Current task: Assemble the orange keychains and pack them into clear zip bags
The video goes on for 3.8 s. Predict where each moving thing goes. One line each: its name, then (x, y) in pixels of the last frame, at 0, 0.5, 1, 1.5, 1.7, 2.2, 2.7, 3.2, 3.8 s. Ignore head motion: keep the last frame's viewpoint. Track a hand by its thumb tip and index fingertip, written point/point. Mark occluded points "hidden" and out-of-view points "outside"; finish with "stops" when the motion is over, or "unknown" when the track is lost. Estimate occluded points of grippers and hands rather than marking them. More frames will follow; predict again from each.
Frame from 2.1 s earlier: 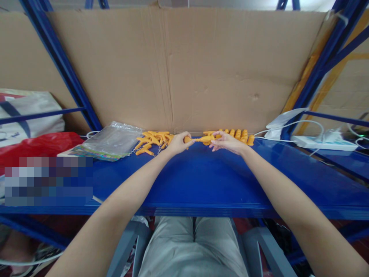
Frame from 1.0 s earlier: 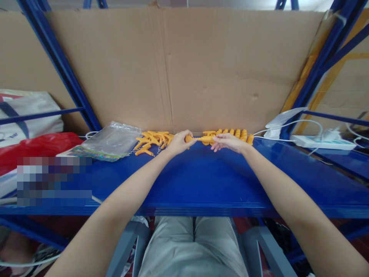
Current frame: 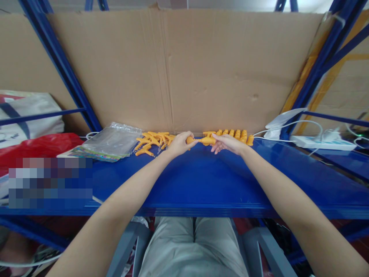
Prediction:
orange T-shaped corkscrew handle: (190, 140) (189, 139) (189, 140) (189, 139) (190, 140) (200, 129) (199, 134) stops
orange bell-shaped plastic sleeve: (208, 140) (208, 140) (208, 140) (207, 139) (208, 138) (208, 132) (201, 138) (199, 141) (199, 142)
left hand: (197, 141)/(192, 140) (196, 141)/(192, 140) (196, 141)/(191, 140) (196, 140)/(191, 140) (195, 139)/(192, 133) (181, 147)/(182, 140) (181, 148)/(181, 147) unknown
right hand: (209, 132)/(210, 145) (210, 133)/(208, 143) (209, 139)/(207, 140) (209, 138)/(207, 139) (210, 136)/(209, 136) (205, 135)/(205, 130) (200, 138)/(197, 137) (201, 142)/(198, 134) (226, 138)/(224, 135)

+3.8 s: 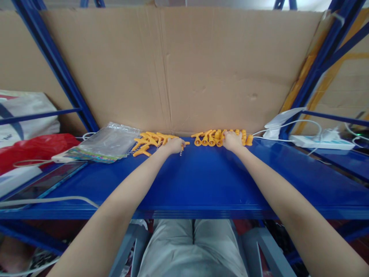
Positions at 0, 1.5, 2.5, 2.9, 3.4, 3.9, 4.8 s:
orange T-shaped corkscrew handle: (183, 144) (185, 142) (190, 141) (189, 139) stops
left hand: (180, 147)/(185, 148) (186, 143)/(186, 142) (196, 143)/(193, 139) (194, 141)/(191, 139) stops
right hand: (225, 138)/(223, 135) (208, 144)/(204, 140) (208, 144)/(204, 140) (208, 145)/(207, 138) (208, 136)/(205, 139) (210, 130)/(208, 143) (208, 138)/(208, 139)

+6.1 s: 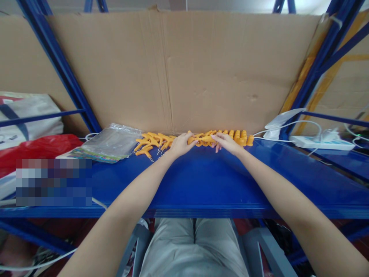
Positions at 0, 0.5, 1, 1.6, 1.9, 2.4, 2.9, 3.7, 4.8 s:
orange T-shaped corkscrew handle: (191, 139) (196, 140) (196, 138) (198, 140) stops
left hand: (196, 140)/(194, 138) (203, 141)/(201, 138) (202, 140)/(200, 136) (204, 141)/(201, 139) (208, 141)/(202, 142) stops
right hand: (208, 134)/(212, 141) (217, 128)/(215, 139) (215, 129)/(214, 140) (213, 128)/(216, 142) (210, 133)/(214, 140) (214, 131)/(218, 139) (208, 136)/(215, 139) (216, 142)/(218, 142) (216, 141)/(217, 141)

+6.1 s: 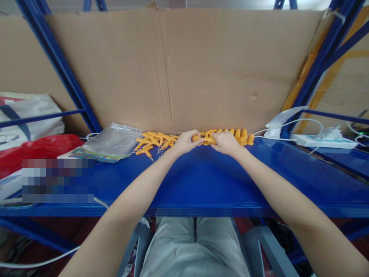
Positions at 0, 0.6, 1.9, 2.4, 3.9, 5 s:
orange T-shaped corkscrew handle: (196, 138) (188, 131) (195, 134) stops
orange bell-shaped plastic sleeve: (210, 140) (198, 137) (194, 142) stops
left hand: (203, 141)/(199, 139) (186, 140)/(189, 130) (183, 147)/(184, 147) (183, 147)/(183, 147) (186, 148)/(187, 148) (186, 148)/(187, 148)
right hand: (212, 142)/(212, 139) (199, 144)/(200, 137) (193, 143)/(195, 138) (192, 143)/(191, 141) (203, 134)/(203, 133) (230, 130)/(226, 129)

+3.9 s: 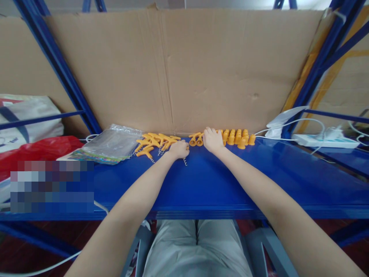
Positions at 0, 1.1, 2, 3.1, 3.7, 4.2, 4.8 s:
orange T-shaped corkscrew handle: (185, 148) (185, 148) (185, 148) (182, 153) (184, 153) (185, 154) (197, 153)
orange bell-shaped plastic sleeve: hidden hidden (208, 148) (214, 147) (214, 147) (214, 146) (218, 144)
left hand: (187, 149)/(188, 149) (187, 148)/(187, 149) (187, 148)/(188, 149) (184, 148)/(186, 148) (183, 146)/(181, 146) (181, 148)/(181, 147) (198, 154)/(195, 152)
right hand: (204, 135)/(204, 133) (232, 130)/(227, 129) (205, 140)/(202, 140) (214, 141)/(208, 141) (212, 143)/(209, 143) (213, 142)/(211, 143) (213, 147)/(216, 147)

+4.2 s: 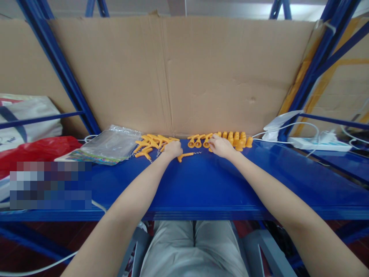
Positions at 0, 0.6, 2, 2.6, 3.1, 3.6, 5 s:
orange T-shaped corkscrew handle: (183, 155) (195, 155) (191, 142) stops
orange bell-shaped plastic sleeve: (212, 148) (216, 146) (207, 142) stops
left hand: (180, 149)/(179, 148) (196, 155)/(193, 154) (195, 143)/(191, 140) stops
right hand: (211, 143)/(209, 145) (211, 149)/(213, 148) (208, 145)/(203, 137) (209, 138)/(208, 139) (210, 131)/(211, 144) (209, 135)/(209, 141) (211, 128)/(208, 146)

